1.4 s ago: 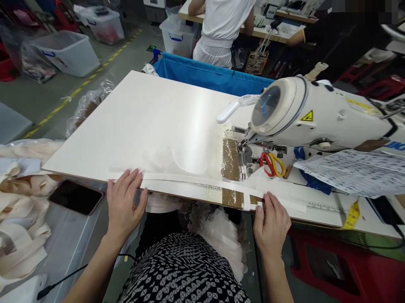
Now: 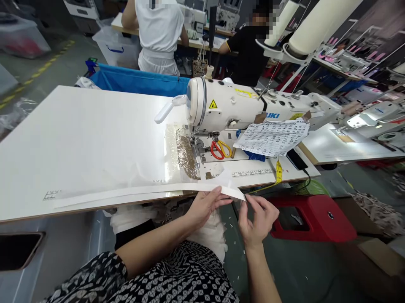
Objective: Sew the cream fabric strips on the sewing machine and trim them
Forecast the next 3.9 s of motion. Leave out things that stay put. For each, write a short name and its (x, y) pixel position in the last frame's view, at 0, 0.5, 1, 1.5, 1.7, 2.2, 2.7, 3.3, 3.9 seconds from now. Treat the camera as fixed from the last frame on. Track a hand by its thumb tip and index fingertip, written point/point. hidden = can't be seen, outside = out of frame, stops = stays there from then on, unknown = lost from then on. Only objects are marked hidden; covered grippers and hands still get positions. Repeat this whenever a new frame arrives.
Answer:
cream fabric strip with sheer panel: (184, 187) (190, 179) (195, 176) (198, 175) (199, 174) (200, 176) (195, 175) (181, 178) (174, 173)
left hand: (224, 187)/(229, 188) (226, 185)/(229, 181) (220, 182)/(224, 178) (217, 180)/(221, 178) (216, 181)/(219, 178) (213, 181)/(217, 177) (210, 180)/(211, 177) (187, 177)/(191, 171) (186, 171)/(188, 174)
right hand: (245, 205)/(246, 200) (243, 182)/(230, 171) (243, 184)/(233, 174) (239, 186)/(232, 177) (238, 186)/(232, 179) (246, 186)/(241, 175) (244, 185)/(239, 175) (246, 188)/(247, 190) (247, 179)/(244, 197)

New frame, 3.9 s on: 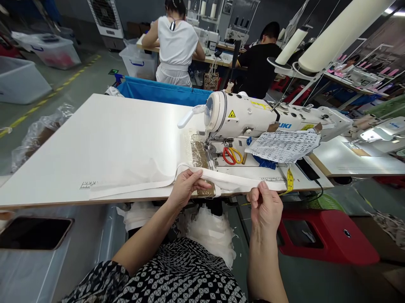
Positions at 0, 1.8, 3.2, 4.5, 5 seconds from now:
cream fabric strip with sheer panel: (193, 173) (168, 216) (225, 223) (202, 169) (206, 169)
left hand: (204, 170)/(205, 175) (111, 232)/(107, 227) (225, 220)/(227, 224) (201, 170)/(191, 156) (202, 168)/(198, 154)
right hand: (262, 181)/(258, 199) (218, 222)/(218, 221) (233, 212)/(235, 216) (239, 187)/(231, 173) (244, 184)/(237, 174)

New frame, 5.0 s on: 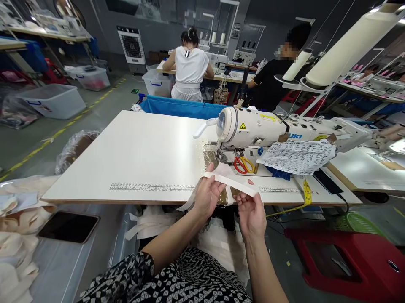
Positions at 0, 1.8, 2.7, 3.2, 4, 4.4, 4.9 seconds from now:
cream fabric strip with sheer panel: (218, 176) (207, 163) (202, 153) (205, 152) (191, 161) (194, 161) (197, 157)
left hand: (215, 174)/(211, 161) (199, 155)/(204, 155) (198, 138)/(198, 138) (209, 147)/(210, 143) (153, 141)/(152, 138) (186, 163)/(190, 162) (195, 158)/(196, 161)

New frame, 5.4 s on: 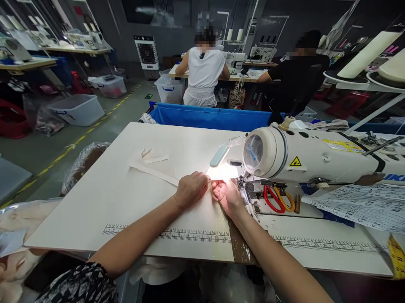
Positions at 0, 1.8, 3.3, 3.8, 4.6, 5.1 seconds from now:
cream fabric strip with sheer panel: (206, 178) (201, 190) (208, 182) (208, 182) (212, 185) (215, 187)
left hand: (203, 179)/(207, 183) (207, 182)/(207, 184) (222, 156)/(221, 160) unknown
right hand: (220, 174)/(217, 182) (217, 180)/(217, 172) (207, 196)/(213, 199) (207, 196)/(212, 198) (213, 189)/(219, 192) (219, 186)/(214, 183)

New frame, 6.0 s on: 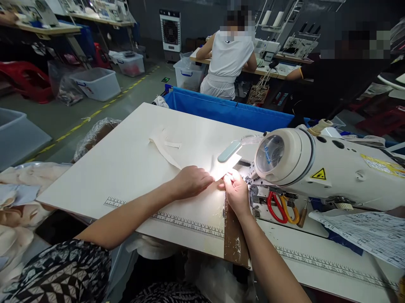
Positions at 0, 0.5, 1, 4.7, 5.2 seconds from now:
cream fabric strip with sheer panel: (212, 175) (212, 175) (204, 179) hidden (190, 275)
left hand: (208, 180)/(208, 182) (208, 180)/(208, 184) (197, 188)/(196, 188) outside outside/(181, 289)

